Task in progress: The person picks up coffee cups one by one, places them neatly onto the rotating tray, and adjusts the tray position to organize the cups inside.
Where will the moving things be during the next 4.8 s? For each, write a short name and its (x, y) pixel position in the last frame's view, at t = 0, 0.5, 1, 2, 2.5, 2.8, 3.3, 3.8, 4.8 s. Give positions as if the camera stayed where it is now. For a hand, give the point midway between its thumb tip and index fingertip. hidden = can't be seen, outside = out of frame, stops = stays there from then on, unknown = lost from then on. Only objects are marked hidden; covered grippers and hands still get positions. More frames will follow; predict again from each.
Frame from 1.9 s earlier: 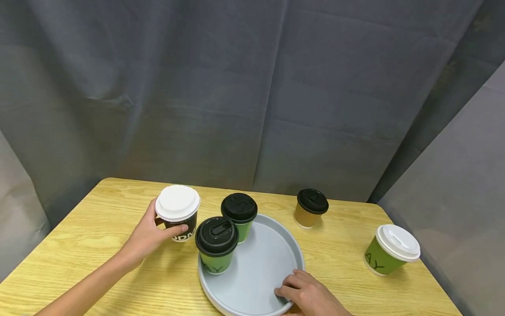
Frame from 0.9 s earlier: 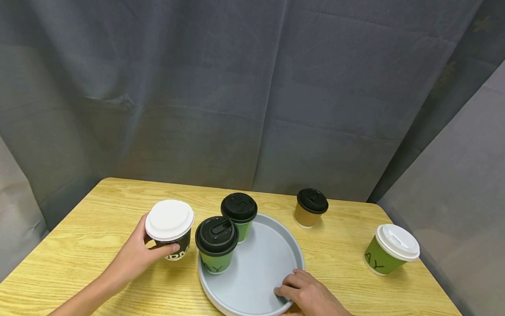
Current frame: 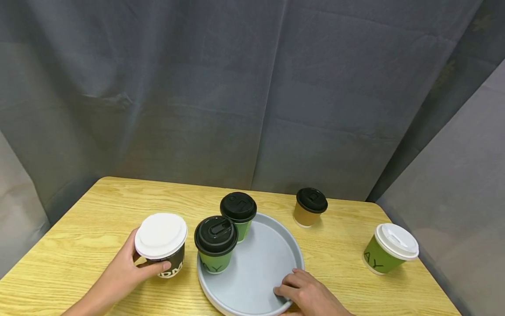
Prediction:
black coffee cup with white lid: (163, 244) (165, 254) (171, 267) (187, 273) (204, 276) (212, 276) (224, 277) (234, 276) (241, 277)
left hand: (172, 239) (175, 249) (179, 260) (194, 266) (211, 268) (219, 270) (231, 272) (240, 271) (247, 272)

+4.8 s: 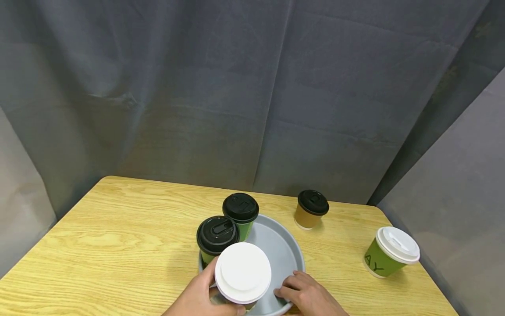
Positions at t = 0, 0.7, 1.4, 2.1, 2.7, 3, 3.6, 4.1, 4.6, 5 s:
left hand: (248, 272) (251, 275) (252, 273) (252, 276) (253, 279) (253, 278) (250, 279) (249, 279) (246, 280) (241, 279)

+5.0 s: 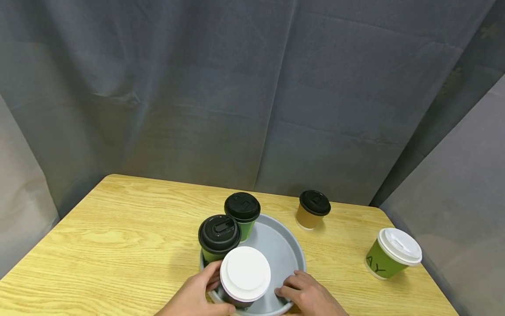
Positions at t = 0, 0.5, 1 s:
left hand: (242, 278) (233, 278) (226, 272)

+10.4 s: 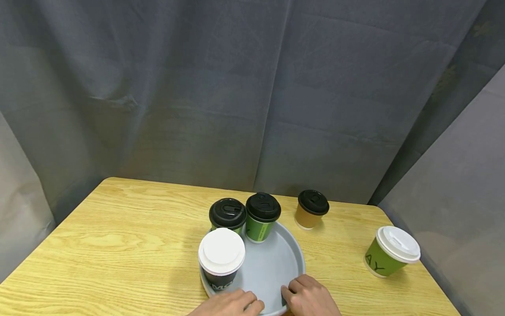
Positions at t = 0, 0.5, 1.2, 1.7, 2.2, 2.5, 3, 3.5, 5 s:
right hand: (288, 301) (286, 302) (285, 305) (282, 305) (285, 284) (298, 265) (317, 253) (334, 247) (385, 254)

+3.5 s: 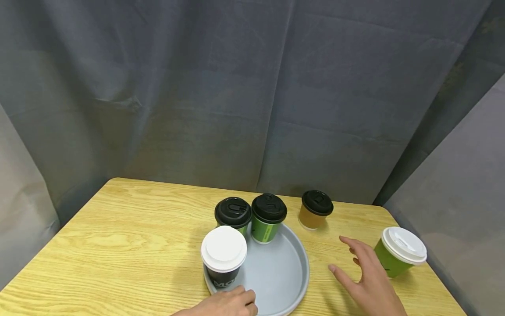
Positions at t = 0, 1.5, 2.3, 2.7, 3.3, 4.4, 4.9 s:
right hand: (338, 248) (391, 255) (413, 259) (421, 262) (416, 265) (409, 257) (403, 249)

